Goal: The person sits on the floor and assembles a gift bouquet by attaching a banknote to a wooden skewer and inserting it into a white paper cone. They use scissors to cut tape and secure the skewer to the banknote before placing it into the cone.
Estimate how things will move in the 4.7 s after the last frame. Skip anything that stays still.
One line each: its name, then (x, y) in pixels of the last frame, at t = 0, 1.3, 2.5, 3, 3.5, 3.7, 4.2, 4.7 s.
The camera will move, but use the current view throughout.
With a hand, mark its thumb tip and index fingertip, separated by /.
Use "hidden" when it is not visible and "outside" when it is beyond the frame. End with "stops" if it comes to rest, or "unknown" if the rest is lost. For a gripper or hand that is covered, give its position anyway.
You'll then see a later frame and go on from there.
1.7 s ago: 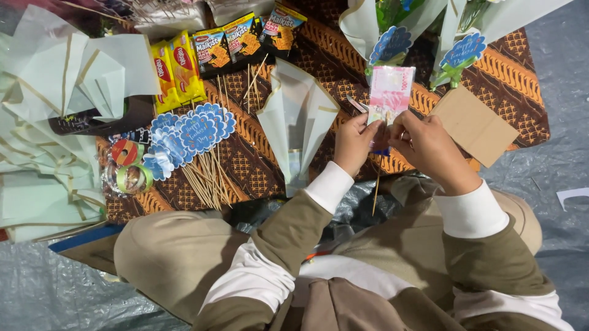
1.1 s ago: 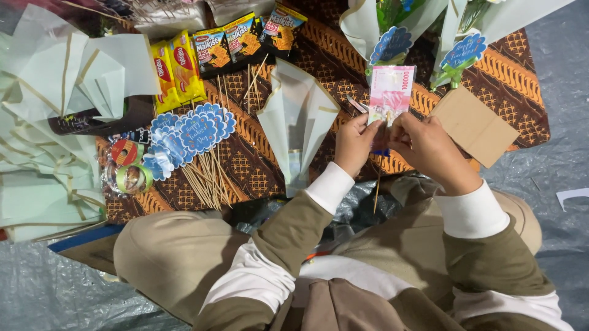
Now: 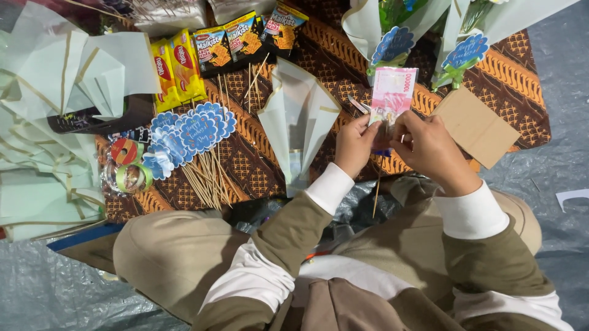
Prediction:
pink banknote on wooden skewer: (391, 98) (391, 98) (386, 98) (396, 94) (390, 81) (361, 87) (338, 65) (322, 41)
left hand: (379, 123)/(379, 114) (382, 124)/(381, 117) (381, 134)/(379, 116) (379, 132)/(375, 125) (393, 143)/(391, 119) (364, 125)/(370, 126) (332, 120)/(328, 98) (300, 168)/(261, 137)
right hand: (396, 145)/(400, 135) (394, 147)/(395, 139) (393, 133)/(418, 122) (389, 133)/(395, 128) (385, 129)/(387, 121) (373, 145)/(373, 135) (353, 147)/(353, 141) (319, 131)/(321, 126)

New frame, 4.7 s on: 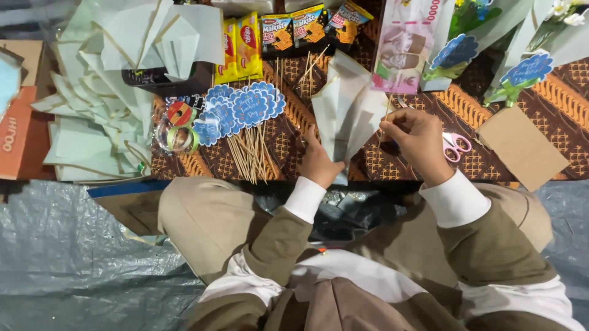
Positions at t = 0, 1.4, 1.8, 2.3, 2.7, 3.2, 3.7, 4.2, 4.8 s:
pink banknote on wooden skewer: (405, 42) (426, 81) (408, 60) (401, 68) (408, 57) (405, 47) (403, 42) (400, 45) (395, 50)
white paper cone with gold trim: (347, 110) (367, 115) (371, 103) (379, 103) (370, 98) (369, 98) (368, 99) (373, 98) (374, 97)
left hand: (343, 162)/(312, 125) (357, 153)/(339, 134) (351, 154)/(340, 137) (351, 153)/(345, 136) (347, 151)/(336, 132) (350, 152)/(339, 133) (349, 152)/(338, 133) (348, 152)/(340, 135) (354, 151)/(342, 135)
right hand: (380, 125)/(381, 122) (368, 123)/(372, 124) (354, 114)/(359, 116) (346, 122)/(349, 119) (351, 117)/(353, 115) (354, 109)/(358, 110) (351, 109)/(357, 109) (351, 112)/(355, 112) (349, 114)/(351, 114)

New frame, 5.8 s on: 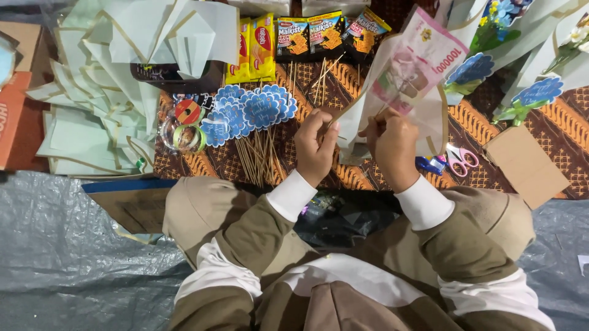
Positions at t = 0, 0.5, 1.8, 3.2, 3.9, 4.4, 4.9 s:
pink banknote on wooden skewer: (417, 63) (400, 72) (395, 77) (386, 95) (393, 101) (469, 56) (419, 64)
white paper cone with gold trim: (387, 109) (386, 111) (385, 110) (388, 116) (388, 124) (376, 118) (374, 124)
left hand: (337, 120)/(335, 128) (335, 120)/(332, 129) (352, 162)/(342, 164) (356, 165)/(346, 163) (354, 167)/(346, 158) (354, 163)/(344, 154) (352, 163)/(343, 153)
right hand: (372, 120)/(370, 126) (364, 124)/(364, 130) (370, 129)/(369, 121) (357, 145)/(369, 141) (368, 144)/(372, 149) (395, 118)/(393, 121) (381, 117)/(379, 122)

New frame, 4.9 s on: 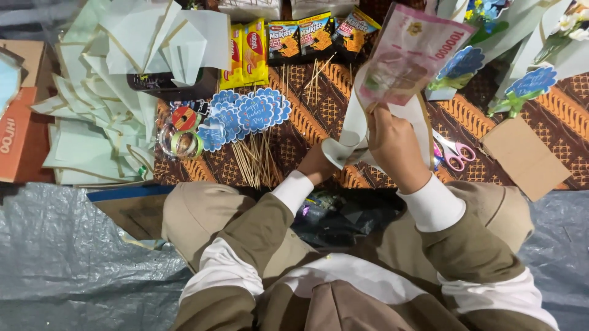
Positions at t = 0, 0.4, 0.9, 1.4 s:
pink banknote on wooden skewer: (410, 57) (406, 55) (400, 56) (395, 69)
right hand: (373, 112)/(372, 117) (374, 111)/(373, 118) (376, 115)/(372, 116) (368, 139)/(363, 121)

